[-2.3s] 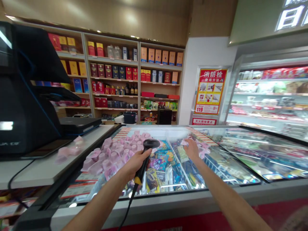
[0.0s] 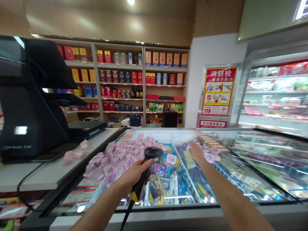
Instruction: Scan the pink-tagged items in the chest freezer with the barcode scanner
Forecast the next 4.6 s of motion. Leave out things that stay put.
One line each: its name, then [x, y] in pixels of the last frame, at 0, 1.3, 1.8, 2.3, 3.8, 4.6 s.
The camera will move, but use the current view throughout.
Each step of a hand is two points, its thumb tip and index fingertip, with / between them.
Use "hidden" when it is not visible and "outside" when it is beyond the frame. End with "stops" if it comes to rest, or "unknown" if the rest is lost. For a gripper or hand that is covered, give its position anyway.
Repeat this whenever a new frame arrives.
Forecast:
black and yellow barcode scanner: [147, 169] [144, 170] [135, 170] [148, 168] [147, 172] [139, 169]
pink jelly cup: [190, 146] [179, 149] [161, 150] hidden hidden hidden
pink jelly cup: hidden hidden hidden hidden [178, 149] [163, 150]
left hand: [154, 160]/[151, 167] [152, 161]/[150, 168] [143, 161]/[140, 169] [154, 159]/[152, 167] [155, 162]/[153, 170] [146, 160]/[144, 168]
right hand: [191, 148]/[189, 142] [181, 152]/[181, 147] [165, 146]/[166, 143] [165, 146]/[168, 141] [179, 151]/[179, 146] [161, 152]/[164, 148]

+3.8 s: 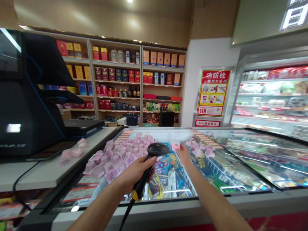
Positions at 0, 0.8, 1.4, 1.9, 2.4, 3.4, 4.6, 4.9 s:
black and yellow barcode scanner: [150, 166] [141, 164] [151, 165] [150, 168] [143, 166] [148, 160] [143, 168] [143, 164]
pink jelly cup: [176, 147] [161, 148] hidden hidden hidden hidden hidden hidden
left hand: [157, 157]/[154, 165] [147, 156]/[146, 163] [158, 156]/[156, 163] [157, 158]/[154, 166] [150, 157]/[148, 165] [154, 152]/[152, 160] [150, 159]/[147, 166] [150, 155]/[147, 162]
right hand: [177, 149]/[177, 144] [160, 150]/[162, 146] [195, 151]/[195, 145] [181, 145]/[180, 144] [174, 148]/[174, 144] [187, 143]/[184, 142] [176, 143]/[176, 145] unknown

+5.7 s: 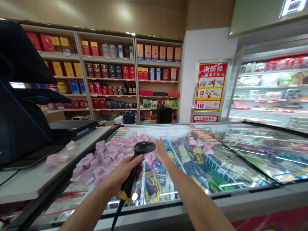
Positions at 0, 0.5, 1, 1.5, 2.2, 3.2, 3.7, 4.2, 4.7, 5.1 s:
black and yellow barcode scanner: [137, 165] [145, 163] [139, 168] [133, 170] [142, 166] [144, 167] [131, 170] [130, 168] [149, 165] [147, 167]
pink jelly cup: hidden [191, 140] [172, 145] [166, 148] hidden hidden hidden hidden hidden hidden
pink jelly cup: hidden hidden [199, 143] [199, 143] [199, 143] [173, 146] [162, 149] [155, 150] hidden hidden
pink jelly cup: hidden hidden hidden hidden hidden [206, 148] [206, 148] [206, 148] [207, 146] [187, 146]
left hand: [144, 156]/[142, 165] [152, 154]/[149, 162] [146, 157]/[145, 165] [142, 160]/[138, 168] [150, 157]/[148, 166] [151, 156]/[149, 165] [140, 159]/[138, 168] [138, 158]/[137, 167] [157, 156]/[154, 165] [155, 157]/[152, 165]
right hand: [156, 141]/[160, 137] [193, 144]/[191, 137] [174, 148]/[173, 141] [168, 151]/[167, 146] [180, 147]/[180, 140] [174, 148]/[175, 138] [166, 151]/[169, 141] [156, 154]/[157, 144] [204, 150]/[209, 143] [185, 148]/[187, 143]

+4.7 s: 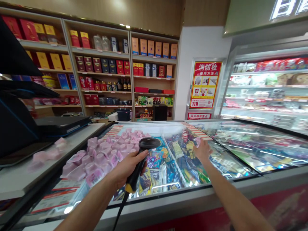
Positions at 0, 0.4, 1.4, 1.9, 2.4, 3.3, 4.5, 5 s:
black and yellow barcode scanner: [141, 160] [139, 161] [118, 165] [139, 159] [134, 161] [94, 195] [69, 206] [82, 191]
pink jelly cup: [198, 141] [178, 141] [150, 144] hidden hidden hidden hidden hidden
pink jelly cup: [195, 147] [195, 147] [195, 147] [193, 137] [176, 134] [100, 185] hidden hidden
left hand: [149, 151]/[146, 159] [147, 151]/[144, 160] [127, 154]/[124, 163] [146, 150]/[144, 158] [141, 151]/[139, 159] [106, 178]/[105, 186] [79, 188]/[85, 191] [86, 179]/[92, 182]
right hand: [196, 145]/[201, 139] [179, 144]/[180, 139] [157, 147]/[156, 139] [194, 140]/[203, 134] [177, 140]/[182, 131] [151, 145]/[156, 133] [158, 153]/[159, 145] [160, 147]/[160, 142]

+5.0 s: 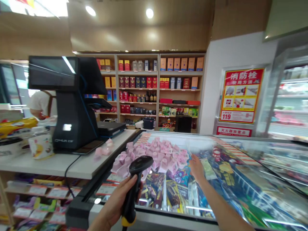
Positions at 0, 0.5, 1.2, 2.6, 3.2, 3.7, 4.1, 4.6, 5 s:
black and yellow barcode scanner: [135, 185] [137, 175] [162, 173] [159, 170] [165, 172] [173, 170] [162, 167] [159, 168] [161, 170]
pink jelly cup: hidden [177, 161] [193, 150] [227, 157] stops
pink jelly cup: hidden hidden hidden hidden [195, 152] [202, 154] [213, 156] [219, 157] [219, 157]
left hand: [138, 176]/[140, 180] [141, 165]/[143, 173] [169, 167]/[168, 174] [165, 164]/[163, 172] [171, 166]/[170, 172] [179, 162]/[178, 170] [168, 159]/[166, 166] [165, 159]/[165, 166] [167, 162]/[167, 168]
right hand: [191, 160]/[190, 154] [181, 166]/[184, 159] [190, 154]/[191, 146] unknown

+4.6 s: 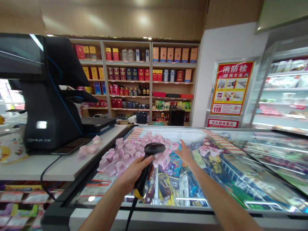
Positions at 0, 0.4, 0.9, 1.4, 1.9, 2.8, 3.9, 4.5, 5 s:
black and yellow barcode scanner: [147, 166] [149, 168] [157, 168] [151, 165] [146, 168] [149, 171] [143, 171] [135, 177] [146, 174]
pink jelly cup: [175, 146] [178, 146] [184, 148] [196, 149] [203, 151] stops
pink jelly cup: hidden hidden hidden hidden hidden [174, 149] [199, 151] stops
pink jelly cup: hidden hidden hidden hidden hidden hidden hidden [164, 159] [180, 151]
left hand: [154, 156]/[154, 164] [156, 159]/[157, 165] [163, 160]/[162, 166] [157, 157]/[157, 163] [152, 159]/[153, 166] [155, 161]/[155, 167] [149, 161]/[149, 169] [141, 166]/[141, 174] [153, 164]/[152, 171]
right hand: [177, 149]/[180, 140] [179, 149]/[181, 140] [184, 151]/[186, 142] [196, 151]/[198, 146] [178, 152]/[179, 144] [176, 152]/[178, 142] [198, 154]/[203, 146] [171, 161]/[163, 155] [183, 150]/[184, 148]

